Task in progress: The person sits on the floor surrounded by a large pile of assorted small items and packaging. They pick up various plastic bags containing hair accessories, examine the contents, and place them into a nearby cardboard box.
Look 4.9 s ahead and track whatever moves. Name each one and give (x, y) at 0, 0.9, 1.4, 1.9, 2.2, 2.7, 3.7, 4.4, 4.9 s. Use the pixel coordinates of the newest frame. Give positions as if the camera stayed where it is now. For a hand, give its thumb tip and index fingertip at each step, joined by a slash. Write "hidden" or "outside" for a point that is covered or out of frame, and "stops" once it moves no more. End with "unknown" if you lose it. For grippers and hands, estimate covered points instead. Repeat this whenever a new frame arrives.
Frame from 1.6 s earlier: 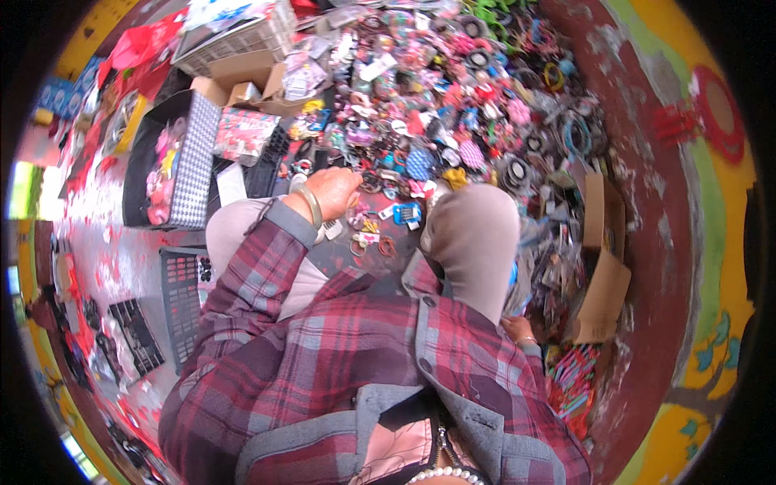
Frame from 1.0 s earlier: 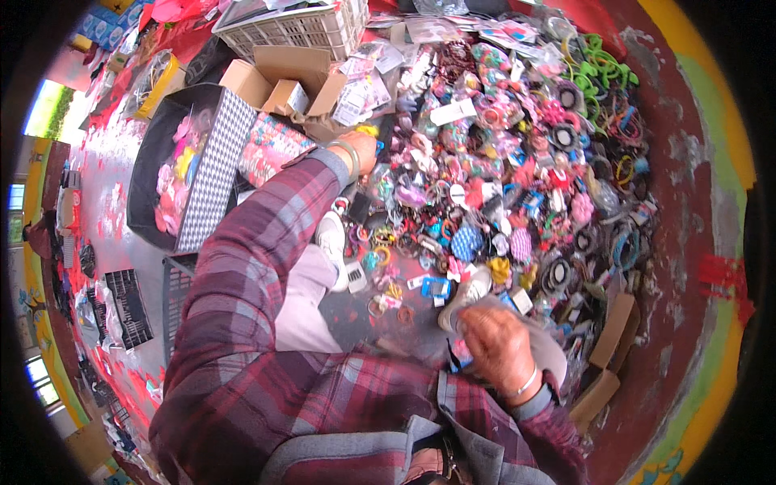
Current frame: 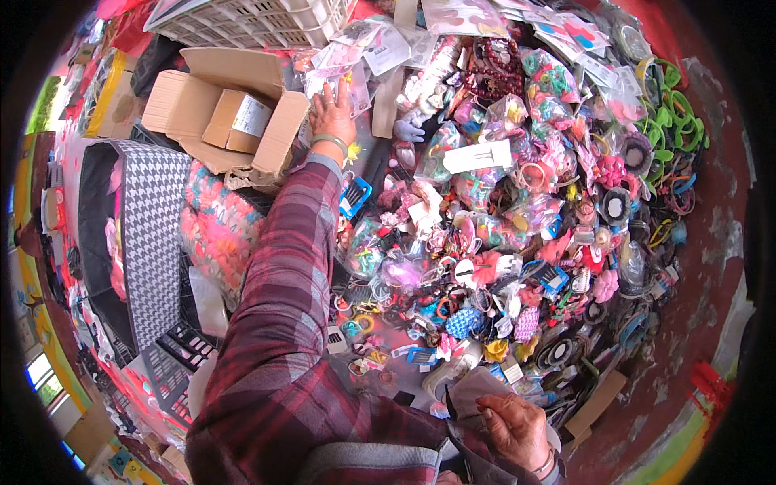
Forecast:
clear plastic pack of glitter hair bows: (464, 15) (464, 15) (464, 15) (464, 15) (464, 15) hidden hidden (454, 6) (508, 100)
bunch of white and pink accessory packets: (338, 90) (422, 254) (386, 346) stops
bunch of clear packets with carded hair clips: (370, 47) (370, 47) (370, 47) (370, 47) (365, 46) (392, 63) (408, 319) stops
left hand: (348, 116)/(343, 81) (411, 275)/(434, 267) (406, 142)/(402, 94) (398, 66)/(393, 34) (373, 58)/(379, 40) (387, 98)/(393, 69) (407, 307)/(429, 292) (443, 23)/(440, 20) (465, 146)/(472, 129)
right hand: (488, 412)/(484, 402) (465, 454)/(461, 446) (465, 437)/(463, 424) (488, 413)/(484, 400) (489, 411)/(486, 399) (463, 443)/(465, 430) (439, 472)/(441, 461) (489, 432)/(486, 419) (472, 440)/(471, 430)

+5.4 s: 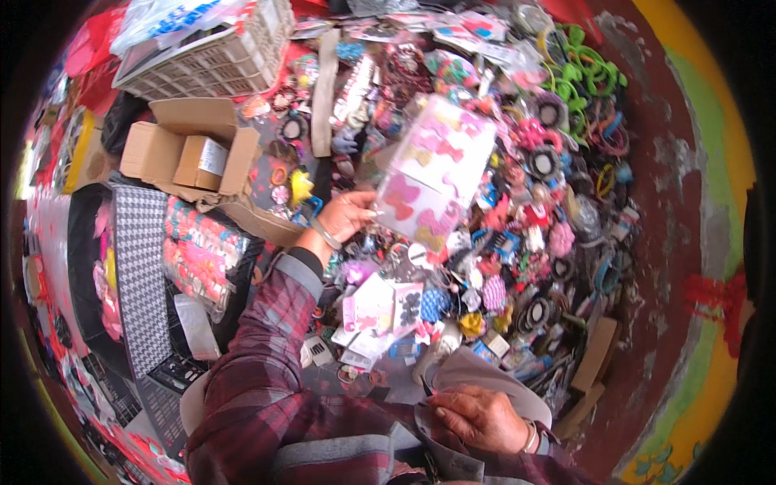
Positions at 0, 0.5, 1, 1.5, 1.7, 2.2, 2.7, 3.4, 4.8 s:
clear plastic pack of glitter hair bows: (436, 170) (503, 222) (509, 381) (457, 435) outside (379, 425) (394, 416) (427, 398) (378, 455)
left hand: (371, 213)/(383, 199) (392, 272)/(409, 248) (383, 410)/(400, 378) (327, 477)/(340, 405) outside/(382, 417) (221, 364)/(256, 310) (243, 340)/(316, 319) (344, 373)/(366, 348) (252, 419)/(220, 371)
right hand: (444, 415)/(438, 402) (559, 373)/(560, 337) (574, 337)/(565, 322) (514, 409)/(519, 388) (401, 432)/(403, 439) (522, 369)/(535, 323) (486, 350)/(477, 333) (502, 347)/(492, 328) (434, 408)/(425, 387)

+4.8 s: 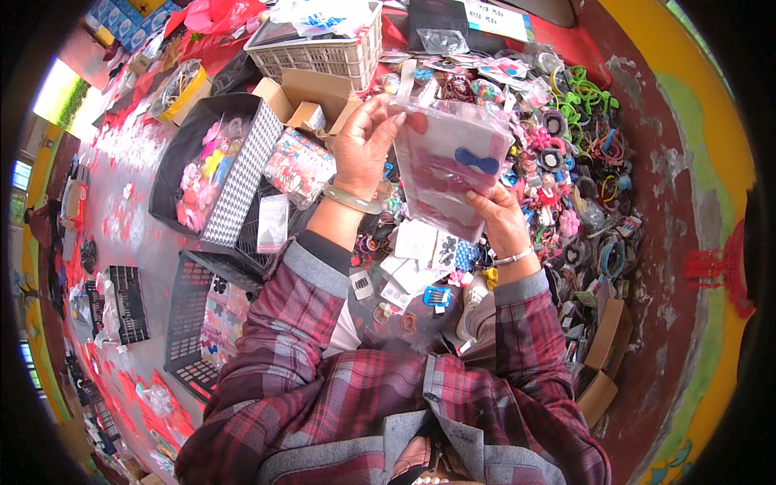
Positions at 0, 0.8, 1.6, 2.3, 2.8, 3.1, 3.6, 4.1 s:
clear plastic pack of glitter hair bows: (446, 164) (443, 166) (436, 165) (461, 177) (478, 171) (491, 168) (445, 173) (452, 195)
left hand: (400, 118)/(394, 102) (393, 136)/(402, 121) (374, 130)/(388, 136) (340, 104)/(364, 107) (366, 109)/(395, 107) (411, 138)/(422, 131) (378, 113)/(402, 124) (408, 130)/(433, 144)
right hand: (472, 195)/(467, 178) (477, 195)/(475, 172) (493, 195)/(488, 166) (488, 213)/(476, 197) (502, 200)/(500, 185) (509, 202)/(501, 183) (468, 213)/(463, 184) (481, 199)/(483, 170)

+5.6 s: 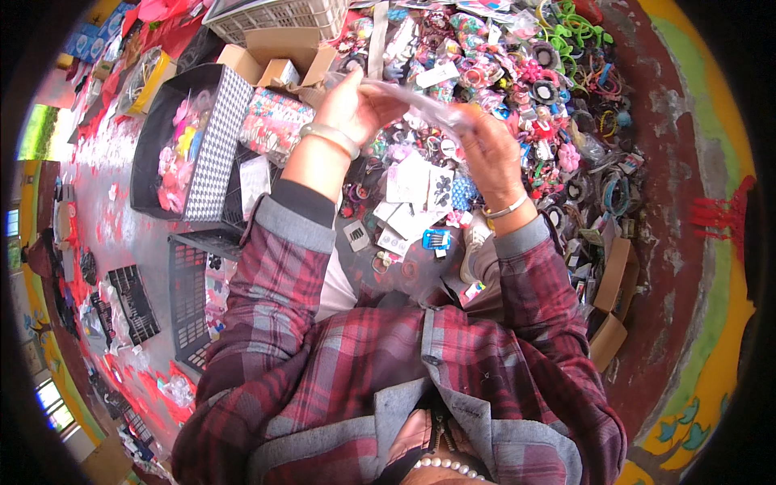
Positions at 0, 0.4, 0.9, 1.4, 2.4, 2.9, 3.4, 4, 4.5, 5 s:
clear plastic pack of glitter hair bows: (406, 103) (459, 155) (457, 170) (440, 180) (456, 128) (459, 184) (446, 184) (441, 171) (434, 171) (441, 162)
left hand: (356, 66)/(386, 83) (415, 84)/(410, 56) (424, 141)/(438, 128) (426, 154)/(444, 139) (432, 141)/(453, 133) (409, 158)/(434, 157) (407, 176)/(426, 161) (392, 165)/(411, 156) (382, 166)/(398, 154) (375, 152)/(389, 135)
right hand: (463, 131)/(460, 110) (501, 112)/(489, 114) (476, 126)/(474, 104) (468, 142)/(464, 137) (511, 119)/(506, 121) (485, 171)/(463, 157) (451, 160)/(447, 161) (482, 159)/(475, 162) (466, 165)/(464, 171) (490, 167)/(488, 169)

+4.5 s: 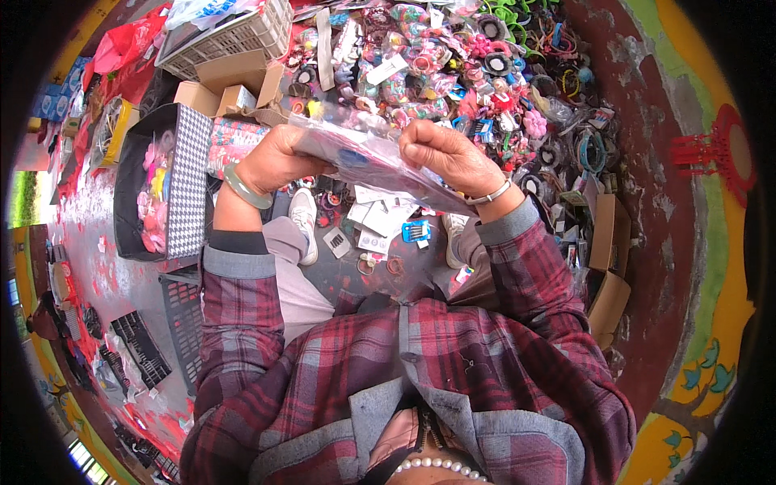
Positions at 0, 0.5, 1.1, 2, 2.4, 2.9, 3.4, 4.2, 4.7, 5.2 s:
clear plastic pack of glitter hair bows: (378, 164) (383, 154) (369, 156) (380, 128) (401, 172) (424, 139) (388, 194) (381, 189) (372, 196) (372, 173)
left hand: (329, 170)/(341, 156) (320, 158)/(329, 139) (296, 155)/(303, 142) (294, 125)/(301, 113) (325, 151)/(333, 149) (298, 182)/(319, 169) (317, 166)/(327, 165) (291, 179)/(297, 179) (285, 190)/(292, 191) (301, 178)/(310, 183)
right hand: (408, 151)/(408, 158) (432, 147)/(432, 149) (442, 125)/(442, 122) (508, 101)/(474, 100) (492, 105)/(477, 108) (533, 94)/(521, 95) (433, 184)/(431, 189) (433, 171)/(432, 171) (433, 181)/(430, 177) (416, 194)/(410, 196)

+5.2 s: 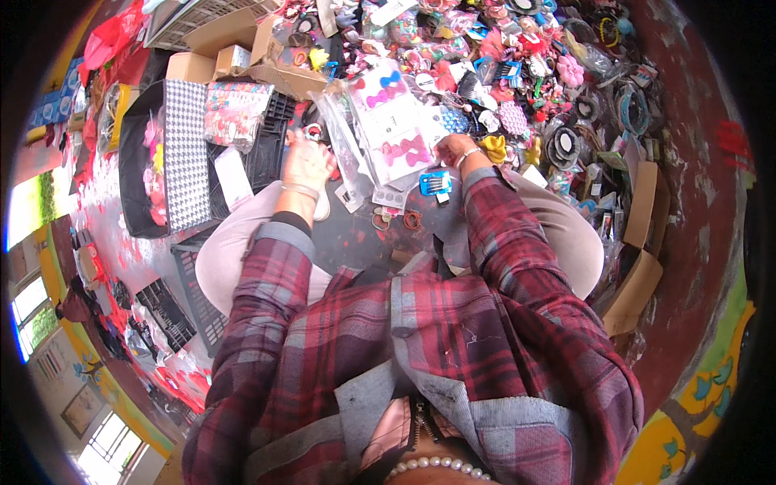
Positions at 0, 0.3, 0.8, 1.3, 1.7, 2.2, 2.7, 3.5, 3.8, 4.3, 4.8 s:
clear plastic pack of glitter hair bows: (388, 121) (391, 124) (391, 124) (402, 122) (402, 116) (404, 112) (395, 89) (390, 88) (384, 95) (382, 96) (384, 88)
left hand: (302, 133)/(316, 137) (347, 157)/(321, 165) (347, 165)/(342, 168) (336, 149)/(339, 157) (341, 141)/(343, 154) (326, 114)/(326, 113) (339, 60)/(344, 51) (321, 53)/(321, 45) (300, 55)/(298, 53) (287, 61)/(284, 57) (285, 48)/(283, 42)
right hand: (438, 143)/(431, 146) (446, 144)/(440, 142) (435, 149)/(439, 147) (452, 142)/(448, 140) (450, 143)/(453, 139) (454, 132)/(455, 134) (425, 131)/(423, 133) (429, 127)/(431, 129) (438, 118)/(439, 122) (444, 102)/(442, 106) (431, 128)/(430, 125)

